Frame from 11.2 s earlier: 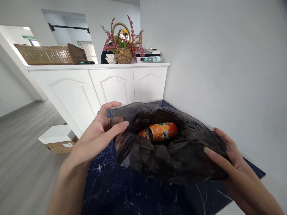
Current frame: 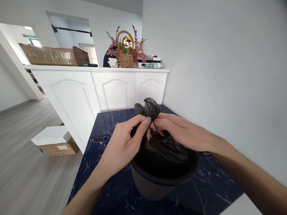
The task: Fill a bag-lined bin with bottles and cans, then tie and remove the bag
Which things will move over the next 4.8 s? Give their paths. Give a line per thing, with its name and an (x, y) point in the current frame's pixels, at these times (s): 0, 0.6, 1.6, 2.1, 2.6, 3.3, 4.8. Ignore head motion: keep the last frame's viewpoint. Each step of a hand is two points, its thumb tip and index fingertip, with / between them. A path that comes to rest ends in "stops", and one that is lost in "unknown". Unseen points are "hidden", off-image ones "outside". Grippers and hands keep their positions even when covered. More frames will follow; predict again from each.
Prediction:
black trash bag filled with cans and bottles: (162, 146) (164, 150) (163, 150) (161, 151) (162, 155) (161, 149) (210, 91)
left hand: (152, 120)/(150, 138) (158, 130)/(157, 135) (154, 126)/(153, 125) (147, 117)/(152, 140) (148, 117)/(150, 129) (131, 113)/(131, 118) (136, 121)/(138, 111)
right hand: (152, 121)/(155, 138) (148, 107)/(163, 130) (179, 126)/(161, 126) (166, 119)/(159, 124) (163, 132)/(147, 134) (184, 143)/(180, 153) (224, 56)/(215, 76)

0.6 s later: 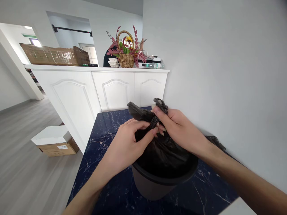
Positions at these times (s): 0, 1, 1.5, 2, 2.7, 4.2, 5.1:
black trash bag filled with cans and bottles: (164, 149) (164, 149) (161, 150) (161, 155) (161, 149) (210, 91) (190, 121)
mauve plastic bin with black rim: (161, 172) (161, 172) (161, 172) (161, 172) (161, 172) (161, 172) (161, 156)
left hand: (158, 129)/(157, 135) (155, 126)/(153, 125) (147, 116)/(152, 139) (148, 117)/(150, 129) (131, 112)/(132, 118) (136, 121)/(138, 111) (134, 133)/(149, 115)
right hand: (148, 106)/(164, 129) (179, 125)/(161, 126) (166, 119)/(160, 124) (163, 132)/(147, 133) (184, 142)/(180, 152) (223, 56)/(215, 76) (195, 114)/(198, 114)

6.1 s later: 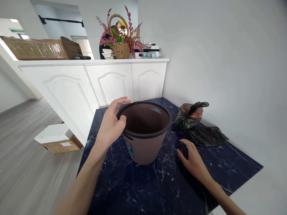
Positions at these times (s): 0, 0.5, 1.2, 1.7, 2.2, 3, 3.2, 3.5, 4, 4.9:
empty black trash bag: (206, 136) (206, 136) (206, 136) (206, 136) (206, 136) (206, 136) (206, 136) (190, 145) (184, 184) (174, 187)
left hand: (124, 118)/(131, 103) (184, 193)/(181, 204) (152, 169)/(154, 180) (152, 169)/(154, 180) (154, 177)/(154, 187) (155, 181)/(155, 190) (156, 179)/(156, 189) (159, 180)/(163, 188) outside/(180, 212) outside/(167, 201)
right hand: (179, 150)/(179, 140) (174, 161)/(173, 148) (172, 162)/(170, 147) (173, 164)/(174, 146) (180, 158)/(184, 145) (192, 150)/(195, 144) (193, 159)/(193, 149) (218, 176)/(204, 160) (252, 195)/(223, 170) outside

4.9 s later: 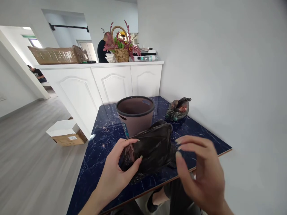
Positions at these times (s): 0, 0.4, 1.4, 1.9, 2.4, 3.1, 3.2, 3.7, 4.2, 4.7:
empty black trash bag: (150, 149) (142, 161) (161, 175) (158, 142) (154, 105) (148, 122) (149, 121) (145, 120) (140, 121) (136, 117)
left hand: (139, 156)/(139, 143) (125, 152)/(124, 142) unknown
right hand: (175, 153)/(175, 147) (165, 161)/(146, 150) (155, 164)/(147, 160) unknown

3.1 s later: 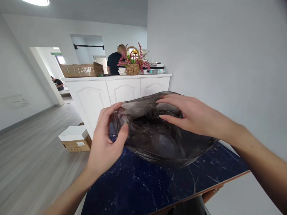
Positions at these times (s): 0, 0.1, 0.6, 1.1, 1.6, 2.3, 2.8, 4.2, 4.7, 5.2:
mauve plastic bin with black rim: (153, 127) (153, 127) (153, 127) (153, 127) (153, 127) (153, 127) (153, 127) (149, 137) (169, 141) (207, 136)
empty black trash bag: (161, 131) (163, 130) (157, 129) (151, 130) (148, 126) (147, 121) (148, 121) (149, 128) (173, 133) (220, 129)
left hand: (126, 122)/(123, 104) (131, 121)/(129, 105) (133, 126)/(121, 106) (127, 127)/(119, 113) (118, 121)/(109, 106) (129, 122)/(130, 123) (128, 122)/(128, 127) (130, 115)/(142, 119) (127, 128)/(135, 135) (134, 133)/(137, 139)
right hand: (161, 118)/(153, 103) (158, 122)/(151, 105) (152, 125)/(142, 114) (145, 120)/(142, 118) (160, 111)/(166, 112) (164, 117)/(168, 120) (167, 114)/(166, 114) (153, 132)/(159, 130) (176, 138)/(180, 136) (215, 126)/(218, 125)

